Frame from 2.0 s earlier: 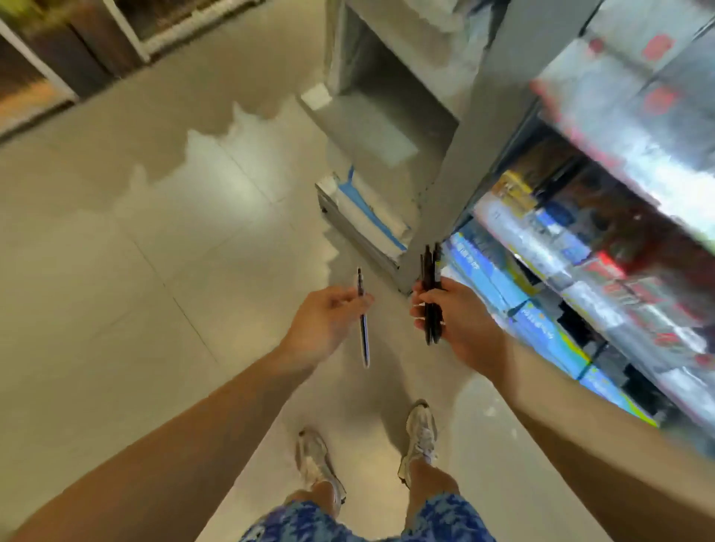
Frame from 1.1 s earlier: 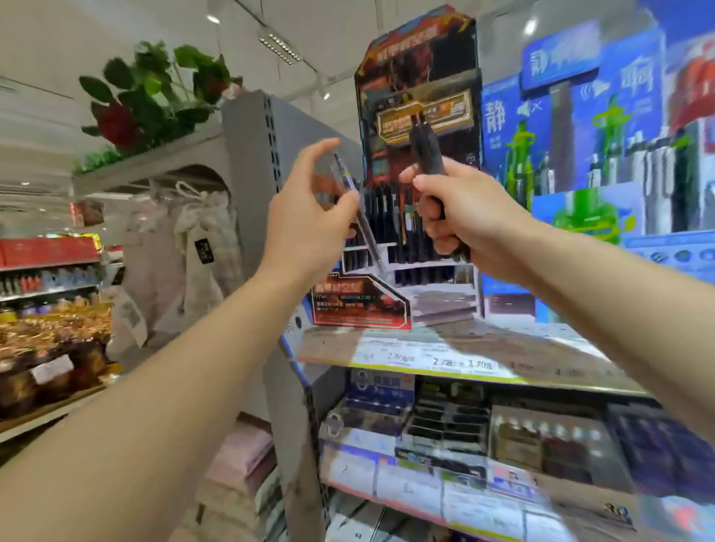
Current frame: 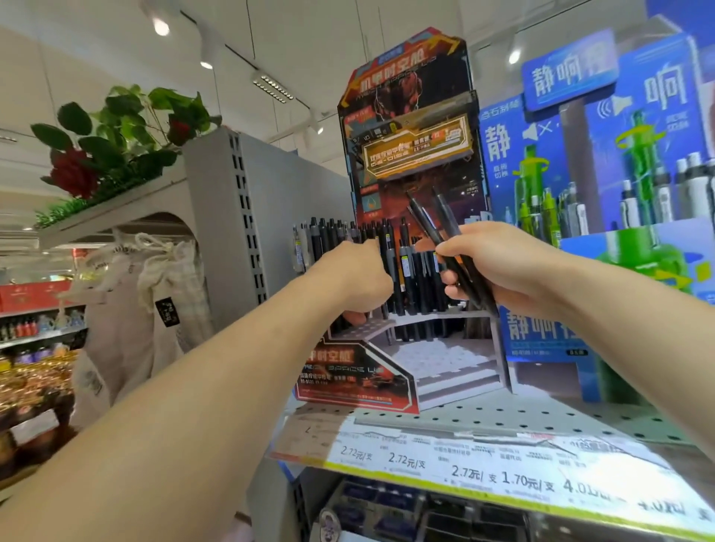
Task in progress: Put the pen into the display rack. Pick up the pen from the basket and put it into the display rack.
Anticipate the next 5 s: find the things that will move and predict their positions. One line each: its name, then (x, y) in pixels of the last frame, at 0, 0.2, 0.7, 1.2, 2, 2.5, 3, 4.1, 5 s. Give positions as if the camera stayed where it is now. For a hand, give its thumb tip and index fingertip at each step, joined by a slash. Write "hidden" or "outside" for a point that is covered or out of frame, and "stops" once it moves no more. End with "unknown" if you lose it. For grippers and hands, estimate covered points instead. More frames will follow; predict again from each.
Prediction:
small bunch of black pens: (456, 255) (450, 252) (448, 254) (452, 251) (453, 257) (452, 237) (415, 255) (414, 271) hidden
black pen: hidden hidden (392, 241) (380, 266) (391, 258) hidden hidden hidden hidden
left hand: (372, 276)/(374, 243) (383, 252)/(379, 226) (357, 211)/(364, 210) (381, 230)/(373, 210) (398, 232)/(391, 206) (388, 273)/(381, 228) (383, 356)/(360, 330) (372, 365)/(363, 332) unknown
right hand: (436, 246)/(425, 252) (429, 246)/(406, 245) (421, 245)/(405, 250) (441, 228)/(425, 202) (436, 246)/(433, 194) (429, 238)/(431, 223) (415, 240)/(426, 170) (399, 297)/(395, 227) unknown

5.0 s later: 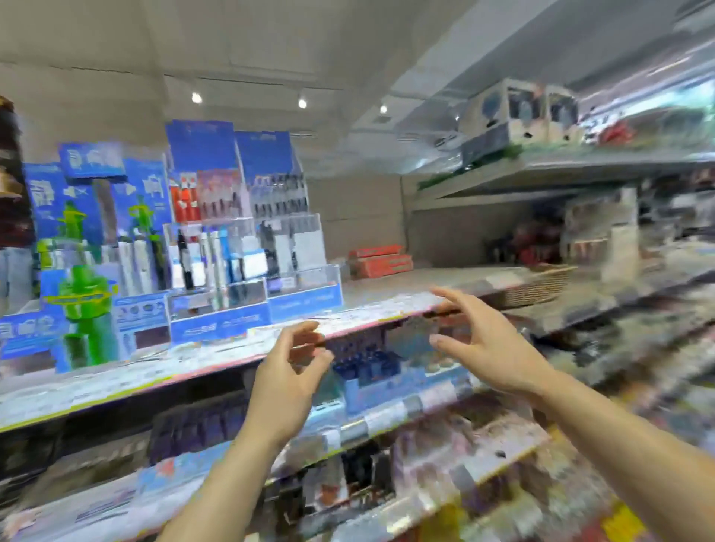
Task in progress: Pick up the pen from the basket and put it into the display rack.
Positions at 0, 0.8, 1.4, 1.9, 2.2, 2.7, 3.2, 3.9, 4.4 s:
large bunch of black pens: hidden hidden hidden hidden hidden (504, 285) (502, 270) stops
left hand: (327, 355)/(323, 331) (519, 263)/(521, 244) (507, 268)/(499, 257) (493, 288)/(489, 285) (495, 291)/(488, 293) (493, 286)/(490, 290) (488, 274)/(489, 272) (488, 272)/(487, 275) (498, 285)/(495, 288)
right hand: (430, 342)/(426, 292) (573, 270)/(570, 242) (562, 254)/(554, 240) (508, 263)/(491, 255) (503, 283)/(481, 274) (510, 287)/(488, 283) (498, 275)/(499, 277) stops

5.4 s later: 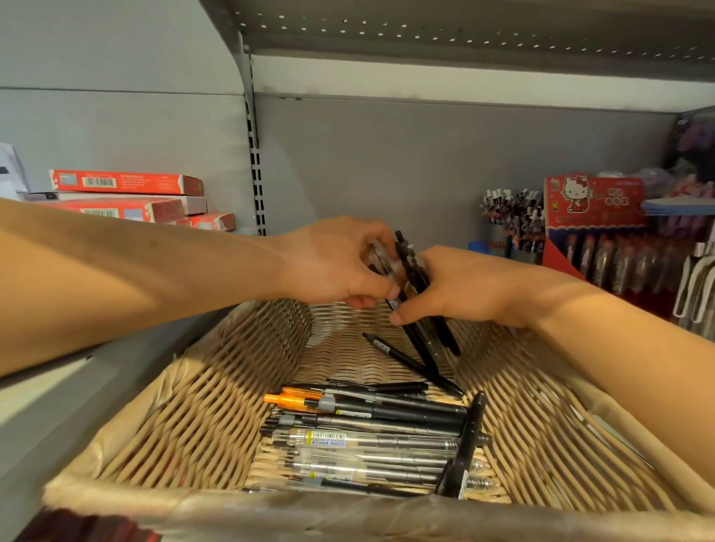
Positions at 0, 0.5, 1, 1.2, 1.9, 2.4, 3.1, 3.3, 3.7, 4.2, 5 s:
large bunch of black pens: (422, 300) (417, 296) (409, 322) (412, 322) (421, 299) (415, 323) (421, 294) (421, 305) (414, 327) (415, 320) (302, 157)
black pen: hidden hidden hidden hidden hidden hidden hidden (361, 380) (378, 386) (377, 347) hidden
right hand: (383, 317)/(386, 308) (387, 302)/(386, 299) (385, 343)/(375, 327) (380, 334)/(380, 327) (394, 308)/(381, 290) (398, 348)/(386, 325) (394, 312)/(385, 291) (392, 318)/(390, 308) (389, 354)/(388, 336) (389, 346)/(382, 326) (246, 115)/(237, 113)

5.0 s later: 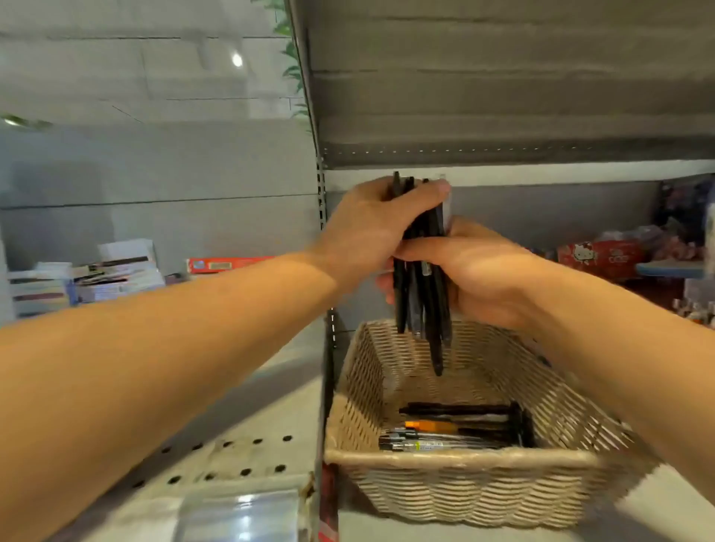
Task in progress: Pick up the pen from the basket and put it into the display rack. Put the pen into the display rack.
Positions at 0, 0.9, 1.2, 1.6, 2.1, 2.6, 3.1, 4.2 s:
large bunch of black pens: (421, 268) (250, 321) (258, 325) outside hidden hidden hidden hidden
left hand: (446, 184)/(437, 208) (285, 213)/(283, 223) (256, 198)/(266, 139) unknown
right hand: (389, 248)/(383, 246) (210, 334)/(204, 325) (219, 347)/(211, 343) unknown

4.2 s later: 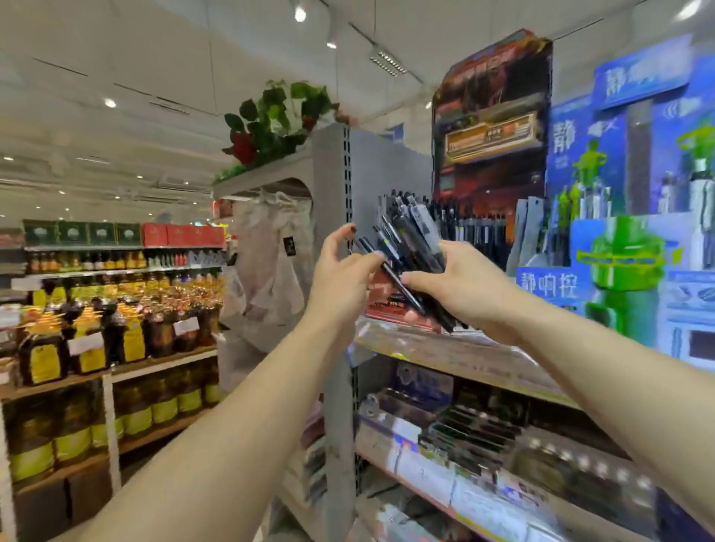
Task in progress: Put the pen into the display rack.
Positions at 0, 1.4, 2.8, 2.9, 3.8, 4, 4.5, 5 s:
large bunch of black pens: (416, 257) (506, 203) (488, 214) (486, 213) (492, 217) (491, 218) (485, 223) (493, 216)
black pen: (391, 275) (425, 237) hidden hidden hidden hidden hidden hidden
black pen: hidden hidden (462, 219) (463, 225) (427, 236) hidden hidden hidden
left hand: (378, 258)/(356, 228) (429, 210)/(430, 191) (435, 204)/(440, 185) (446, 201)/(443, 183) (428, 216)/(432, 193) (428, 234)/(441, 201) (430, 213)/(436, 192) (403, 190)/(404, 183)
right hand: (401, 274)/(396, 271) (483, 207)/(484, 204) (463, 225)/(463, 220) (461, 226)/(458, 218) (468, 227)/(466, 221) (467, 228)/(467, 222) (459, 237)/(459, 233) (465, 223)/(459, 222)

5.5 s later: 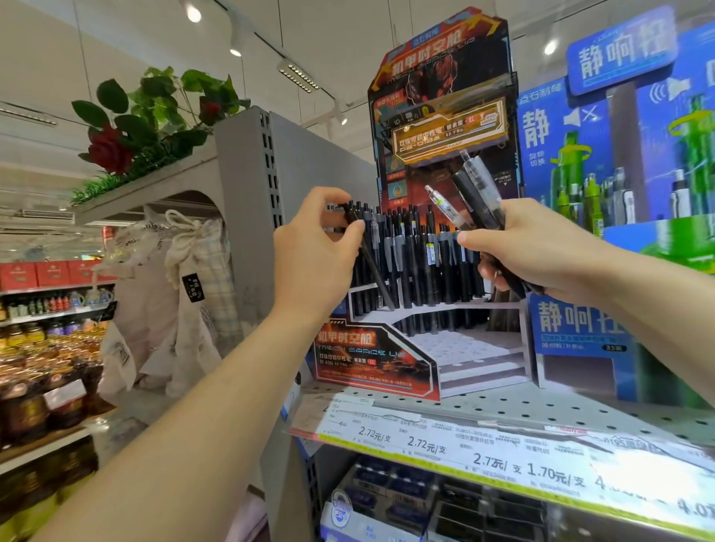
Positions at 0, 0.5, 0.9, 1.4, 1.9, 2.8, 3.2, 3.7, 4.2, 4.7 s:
large bunch of black pens: (487, 227) (483, 230) (479, 233) (470, 232) (465, 228) (466, 235) (466, 239) (469, 226) (469, 227) (467, 240)
black pen: (372, 263) (388, 270) hidden hidden hidden hidden hidden hidden hidden hidden
translucent grey pen: (449, 212) (443, 222) (432, 235) (420, 240) (371, 252) hidden hidden hidden hidden hidden
black pen: hidden hidden hidden hidden hidden (437, 233) (427, 238) (344, 243) (370, 258) hidden
left hand: (358, 216)/(351, 197) (376, 241)/(389, 215) (389, 228)/(392, 210) (408, 218)/(396, 200) (352, 208)/(340, 195) (389, 250)/(403, 214) (408, 217)/(412, 216) (327, 202)/(314, 177) (358, 215)/(367, 200) (372, 253)/(382, 214)
right hand: (457, 227)/(460, 234) (451, 241)/(449, 239) (445, 249)/(441, 247) (437, 254)/(431, 255) (435, 246)/(450, 250) (443, 253)/(444, 257) (437, 257)/(435, 264) (440, 234)/(437, 228) (442, 233)/(435, 226) (440, 248)/(451, 276)

